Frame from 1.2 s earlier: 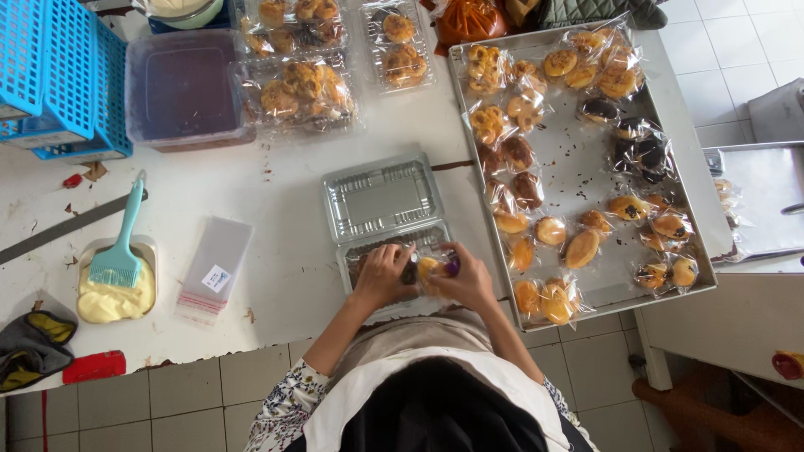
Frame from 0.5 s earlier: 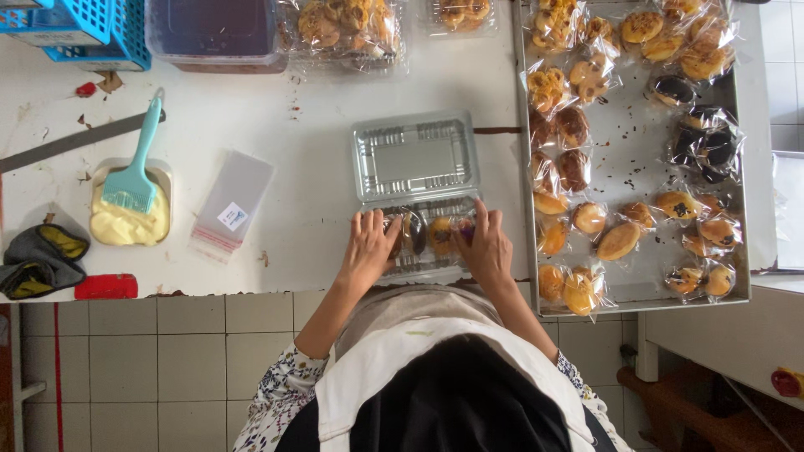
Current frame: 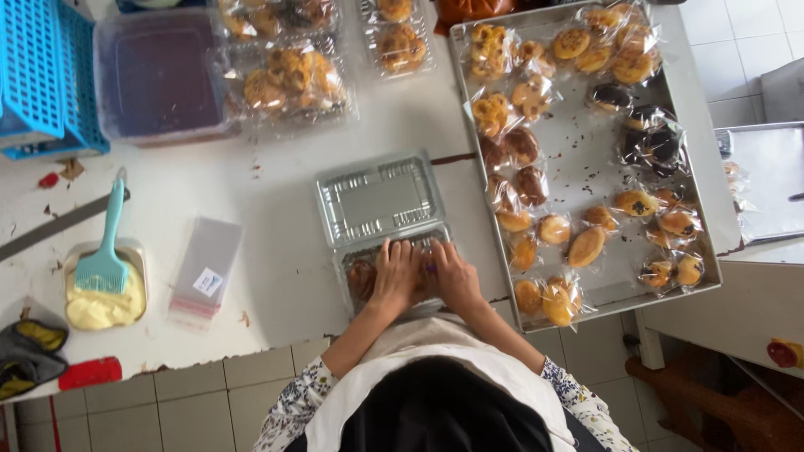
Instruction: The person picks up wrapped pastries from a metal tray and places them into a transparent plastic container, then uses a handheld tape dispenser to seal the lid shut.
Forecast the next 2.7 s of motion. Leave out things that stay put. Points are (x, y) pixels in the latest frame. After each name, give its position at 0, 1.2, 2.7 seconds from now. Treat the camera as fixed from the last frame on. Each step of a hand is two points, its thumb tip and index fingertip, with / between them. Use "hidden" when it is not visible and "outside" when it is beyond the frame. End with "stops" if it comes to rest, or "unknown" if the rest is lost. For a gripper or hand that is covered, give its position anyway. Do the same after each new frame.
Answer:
wrapped golden topped pastry: (491, 113) (406, 154) (381, 240)
left hand: (428, 287)/(416, 248) (412, 166)/(395, 157) (357, 152)/(344, 135)
right hand: (429, 268)/(434, 242) (543, 43)/(538, 54) (412, 251)/(404, 224)

